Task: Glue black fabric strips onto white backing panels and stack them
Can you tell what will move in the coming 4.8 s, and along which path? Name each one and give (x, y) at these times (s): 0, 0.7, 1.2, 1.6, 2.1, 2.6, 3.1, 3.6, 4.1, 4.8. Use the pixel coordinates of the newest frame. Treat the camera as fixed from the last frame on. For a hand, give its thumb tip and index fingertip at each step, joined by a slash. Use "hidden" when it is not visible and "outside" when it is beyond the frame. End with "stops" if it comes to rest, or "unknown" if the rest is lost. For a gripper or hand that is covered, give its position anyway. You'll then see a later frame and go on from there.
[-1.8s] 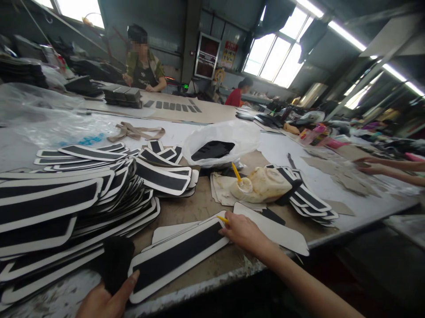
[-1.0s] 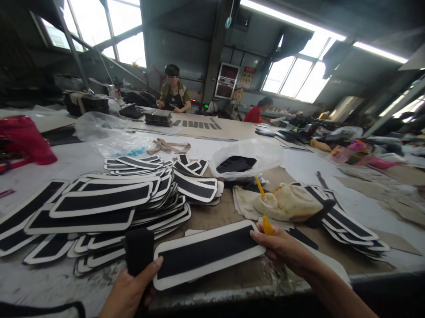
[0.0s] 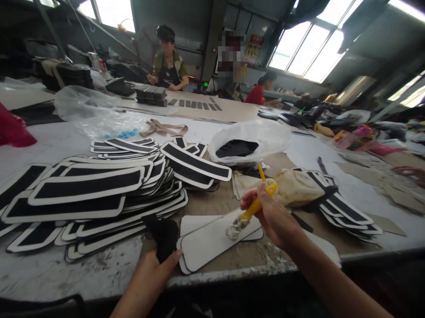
yellow-handled glue brush: (251, 211) (243, 233) (268, 226) (267, 221) (272, 244) (200, 266) (221, 283) (212, 240) (196, 233) (238, 226)
bundle of black fabric strips: (163, 237) (166, 237) (162, 239) (156, 237) (140, 252) (162, 263) (171, 270) (133, 262) (153, 244) (149, 239)
black fabric strip: hidden hidden hidden hidden hidden hidden (201, 270) (211, 266) (207, 253) (207, 248)
left hand: (182, 248)/(175, 267) (185, 251)/(174, 279) (184, 253)/(170, 283) (177, 252)/(162, 286) (153, 259)/(157, 271) (183, 282)/(188, 285) (196, 284)/(202, 279) (159, 265)/(159, 263) (172, 255)/(163, 275) (166, 253)/(149, 280)
right hand: (261, 182)/(245, 198) (240, 219)/(241, 229) (258, 214)/(257, 222) (264, 211)/(264, 218) (247, 236)/(243, 247) (172, 269)/(188, 275) (204, 258)/(210, 268) (205, 251)/(215, 256) (198, 243)/(199, 248) (232, 236)/(241, 242)

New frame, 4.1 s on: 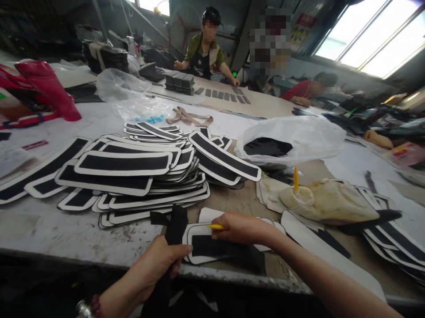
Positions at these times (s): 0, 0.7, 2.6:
yellow-handled glue brush: (216, 227) (265, 232) (284, 229)
black fabric strip: (227, 251) (227, 245) (229, 242)
left hand: (192, 244)/(182, 260) (186, 240)/(170, 262) (190, 242)/(173, 271)
right hand: (218, 238)/(219, 244) (257, 241)/(266, 249) (266, 230)/(277, 239)

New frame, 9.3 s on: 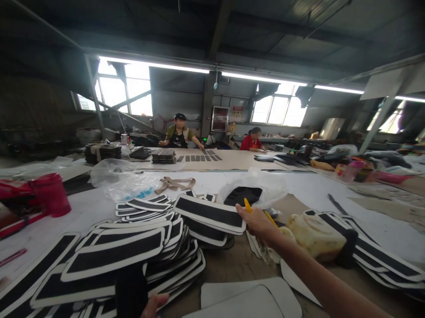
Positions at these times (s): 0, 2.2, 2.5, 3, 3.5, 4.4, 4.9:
yellow-handled glue brush: (248, 208) (342, 287) (281, 298) (218, 315) outside outside outside
white backing panel: (299, 283) outside (284, 317) outside outside stops
right hand: (239, 208)/(244, 223) (341, 313)/(331, 282) outside/(282, 301) outside/(207, 312) outside (263, 290)/(270, 304) outside

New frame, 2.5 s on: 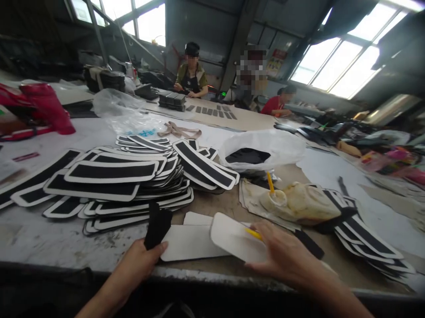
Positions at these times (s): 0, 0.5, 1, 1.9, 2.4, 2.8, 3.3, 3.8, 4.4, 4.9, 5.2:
yellow-handled glue brush: (253, 233) (193, 230) (187, 265) (254, 251) (207, 247) (175, 231) (171, 230) (195, 238) (239, 225) stops
bundle of black fabric strips: (157, 226) (129, 234) (151, 276) (148, 246) (146, 235) (148, 232) (148, 230) (153, 231) (157, 231) stops
white backing panel: (249, 245) (197, 242) stops
black fabric strip: hidden hidden (161, 251) (203, 283) (220, 283) (201, 259) (199, 256) (193, 249) (199, 247) stops
left hand: (169, 240)/(154, 256) (136, 242)/(139, 259) (158, 305)/outside unknown
right hand: (252, 264)/(253, 235) (184, 250)/(184, 226) (159, 242)/(177, 250) (241, 223)/(243, 234) (200, 258)/(205, 265) (171, 247)/(178, 247) (169, 245)/(175, 245) (197, 252)/(201, 248) (232, 230)/(239, 234) (231, 231)/(238, 233) (232, 231)/(241, 231)

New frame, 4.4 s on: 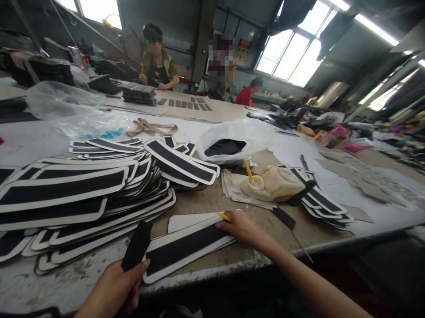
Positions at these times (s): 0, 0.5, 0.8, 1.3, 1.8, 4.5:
yellow-handled glue brush: (224, 216) (223, 215) (223, 215) (232, 216) (241, 220) (251, 237)
bundle of black fabric strips: (137, 246) (140, 245) (138, 246) (136, 250) (115, 264) hidden
right hand: (219, 223)/(225, 225) (218, 224)/(224, 224) (218, 224)/(227, 221) (229, 215)/(230, 222) (228, 217)/(235, 223) (233, 228)/(235, 230)

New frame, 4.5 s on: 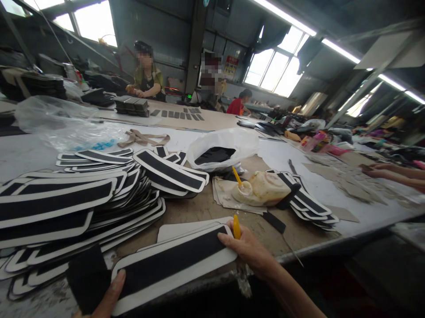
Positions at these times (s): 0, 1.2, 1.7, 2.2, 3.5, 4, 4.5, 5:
yellow-handled glue brush: (238, 243) (233, 239) (235, 230) (217, 236) (224, 238) (219, 240) stops
bundle of black fabric strips: hidden hidden hidden (113, 273) (115, 269) (106, 267) (108, 268) (110, 266)
right hand: (220, 234)/(223, 237) (217, 234)/(213, 234) (227, 228)/(225, 229) (219, 237)/(216, 237) (222, 242)/(221, 236) (219, 243)/(217, 237) (219, 243)/(218, 238) (224, 243)/(218, 237)

